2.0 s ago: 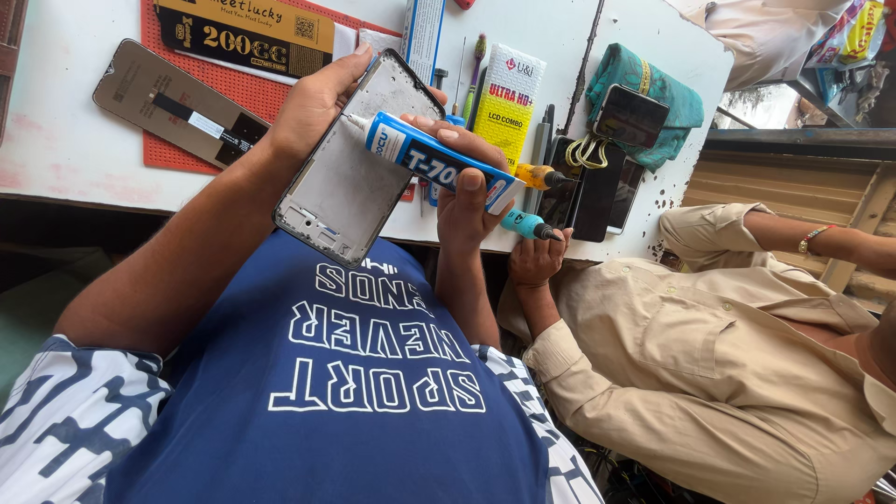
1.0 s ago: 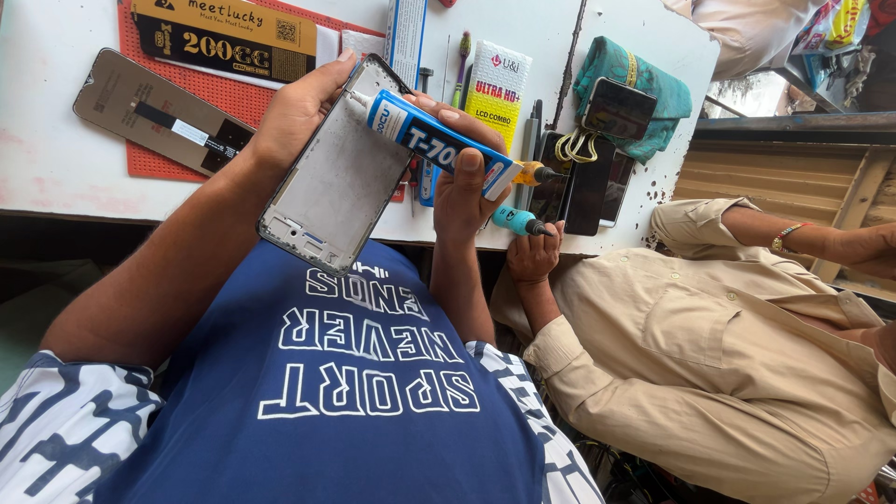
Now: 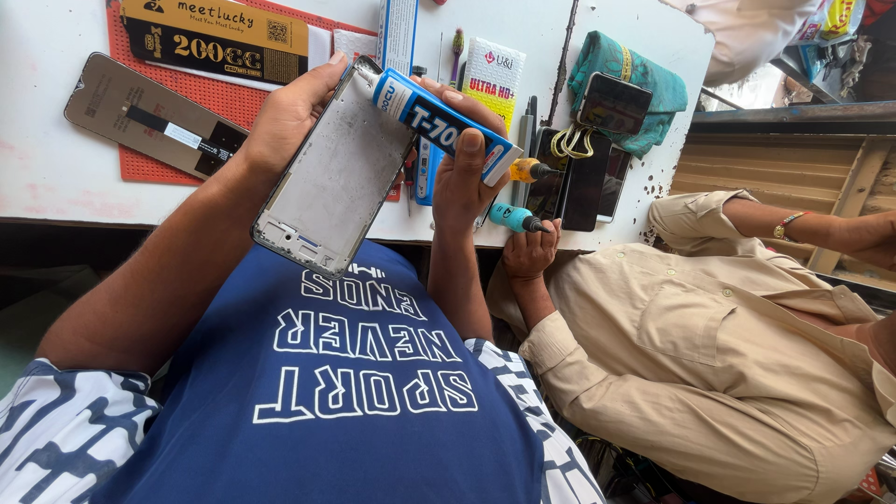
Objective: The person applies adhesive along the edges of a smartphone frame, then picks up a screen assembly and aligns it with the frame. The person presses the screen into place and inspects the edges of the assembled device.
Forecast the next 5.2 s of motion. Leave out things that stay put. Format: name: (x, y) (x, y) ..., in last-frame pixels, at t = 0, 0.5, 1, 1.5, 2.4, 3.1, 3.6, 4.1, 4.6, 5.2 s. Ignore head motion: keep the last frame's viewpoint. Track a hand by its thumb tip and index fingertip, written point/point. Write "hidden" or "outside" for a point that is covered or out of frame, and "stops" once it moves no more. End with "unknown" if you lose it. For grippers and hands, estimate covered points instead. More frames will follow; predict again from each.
gray smartphone frame: (336, 165) (337, 170) (295, 93) (227, 53) (231, 59) stops
blue T-7000 glue tube: (438, 126) (462, 116) (483, 162) (409, 214) (402, 208) (397, 216) (415, 202) stops
left hand: (331, 60)/(394, 97) (335, 61)/(399, 105) outside (125, 62)/outside (189, 97)/(75, 30) (188, 88)/(80, 32) (180, 97)/(78, 25) (208, 62)/(90, 32) (217, 80)/(116, 45) (208, 98)/(120, 38)
right hand: (474, 138)/(458, 104) (496, 133)/(483, 96) (524, 171)/(495, 145) (448, 227)/(415, 189) (440, 227)/(412, 191) (431, 234)/(398, 196) (453, 221)/(428, 183) stops

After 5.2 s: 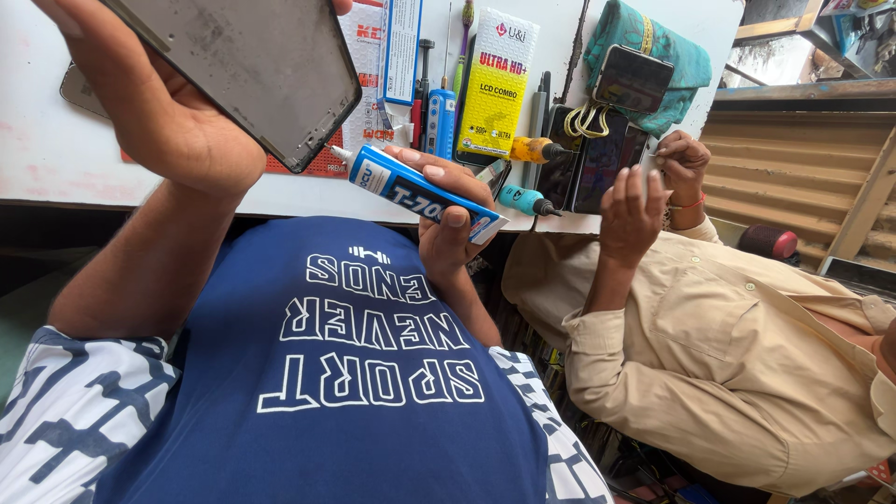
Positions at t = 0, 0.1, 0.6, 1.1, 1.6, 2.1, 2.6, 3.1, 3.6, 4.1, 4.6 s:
gray smartphone frame: (235, 48) (235, 48) (243, 50) (283, 31) (216, 85) (197, 271) (120, 432) (81, 390) (152, 405) (101, 399) (71, 387)
blue T-7000 glue tube: (420, 195) (423, 192) (433, 187) (449, 182) (475, 159) (412, 158) (294, 276) (224, 269) (260, 324) (181, 323) (136, 280)
left hand: (208, 85)/(113, 23) (214, 93)/(121, 22) (210, 127)/(130, 15) (144, 35)/outside (95, 80)/outside (70, 255)/(141, 148) outside/(45, 356) outside/(29, 292) (39, 403)/(125, 320) (12, 377)/(105, 311) outside/(72, 300)
right hand: (457, 217)/(432, 176) (461, 213)/(436, 170) (471, 211)/(449, 166) (489, 206)/(467, 159) (523, 175)/(493, 139) (444, 150)/(411, 132) (320, 253)/(279, 269) (217, 218)/(207, 236) (254, 305)/(249, 300) (184, 300)/(176, 298) (133, 254)/(128, 260)

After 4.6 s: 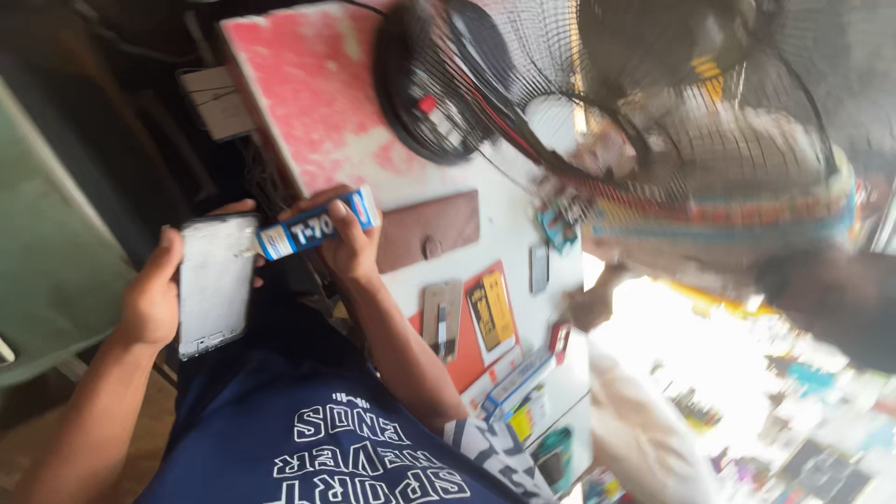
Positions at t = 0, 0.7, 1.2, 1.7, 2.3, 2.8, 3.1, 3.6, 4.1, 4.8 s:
gray smartphone frame: (217, 283) (273, 175) (447, 247) (518, 316) (646, 311) (662, 328) (668, 334) (652, 324) (610, 297) (607, 292)
blue T-7000 glue tube: (316, 227) (502, 288) (546, 368) (586, 387) (598, 391) (600, 390) (600, 387) (594, 380) stops
left hand: (165, 227)/(245, 213) (237, 112)/(302, 117) (465, 224)/(469, 224) (552, 301)/(551, 299) (645, 310)/(667, 289) (667, 313)/(692, 291) (672, 327)/(697, 302) (660, 315)/(687, 294) (609, 300)/(639, 272) (597, 304)/(627, 274)
right hand: (335, 210)/(313, 209) (533, 293)/(503, 272) (567, 375)/(550, 352) (597, 397)/(584, 373) (620, 411)/(608, 380) (618, 419)/(610, 379) (615, 416)/(608, 377) stops

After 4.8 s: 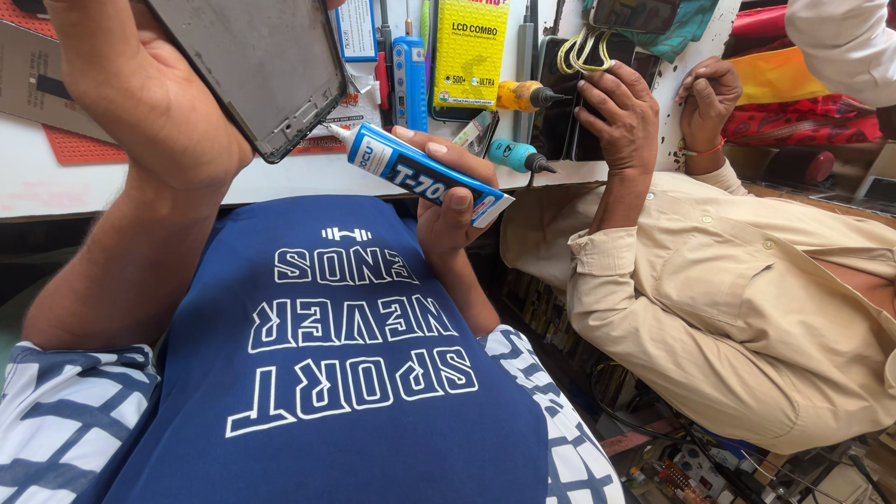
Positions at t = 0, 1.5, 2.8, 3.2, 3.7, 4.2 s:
gray smartphone frame: (241, 42) (239, 48) (235, 29) (273, 72) (298, 97) (307, 103)
blue T-7000 glue tube: (423, 174) (437, 162) (483, 95) (457, 76) (425, 75) (421, 75)
left hand: (286, 70)/outside (262, 57)/outside outside (179, 8)/outside (219, 58)/outside (227, 60)/(295, 0)
right hand: (464, 198)/(442, 151) (476, 185)/(456, 140) (528, 119)/(496, 76) (499, 102)/(486, 56) (466, 105)/(451, 54) (459, 107)/(447, 59)

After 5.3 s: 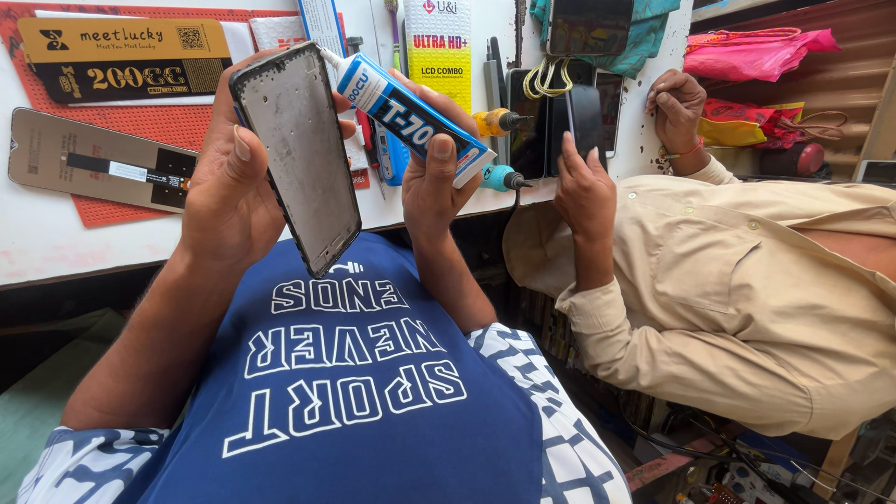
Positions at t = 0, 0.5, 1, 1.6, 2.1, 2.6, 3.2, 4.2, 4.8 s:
gray smartphone frame: (298, 157) (305, 153) (307, 152) (304, 145) (347, 149) (366, 167) (331, 160) (329, 145) (329, 149)
blue T-7000 glue tube: (409, 119) (409, 121) (415, 119) (425, 123) (430, 78) (459, 50) (481, 112) (356, 204) (361, 198)
left hand: (234, 141)/(277, 67) (245, 144)/(284, 64) (253, 147)/(285, 66) (275, 166)/(269, 60) (361, 209)/(270, 76) (206, 121)/(339, 108) (275, 121)/(347, 113) (272, 115)/(342, 108) (274, 116)/(338, 111)
right hand: (444, 142)/(431, 98) (446, 148)/(432, 105) (448, 143)/(437, 102) (463, 141)/(447, 106) (450, 103)/(411, 59) (481, 78)/(449, 34) (509, 135)/(489, 95) (378, 223)/(351, 184) (383, 214)/(358, 177)

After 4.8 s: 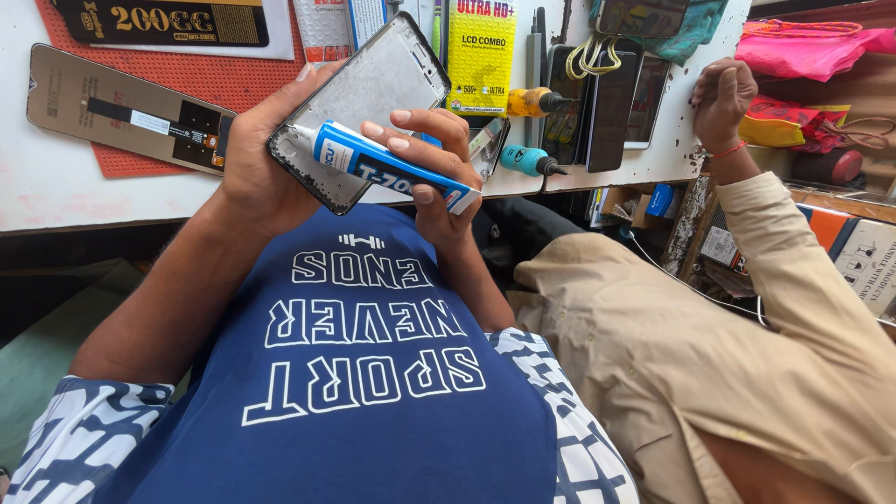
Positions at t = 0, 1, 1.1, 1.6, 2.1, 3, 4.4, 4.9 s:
gray smartphone frame: (360, 109) (397, 135) (402, 131) (524, 213) (684, 202) (842, 112) (879, 110) (880, 112)
blue T-7000 glue tube: (391, 168) (437, 181) (450, 182) (684, 214) (828, 190) (890, 128) outside outside
left hand: (303, 68)/(373, 67) (345, 92)/(412, 85) (349, 87)/(413, 78) (523, 167)/(521, 168) (688, 166)/(680, 172) (831, 110)/(838, 82) (870, 116)/(871, 80) (869, 120)/(875, 81)
right hand: (413, 189)/(389, 145) (456, 202)/(439, 156) (472, 209)/(454, 162) (729, 249)/(715, 214) (863, 214)/(857, 182) outside outside outside

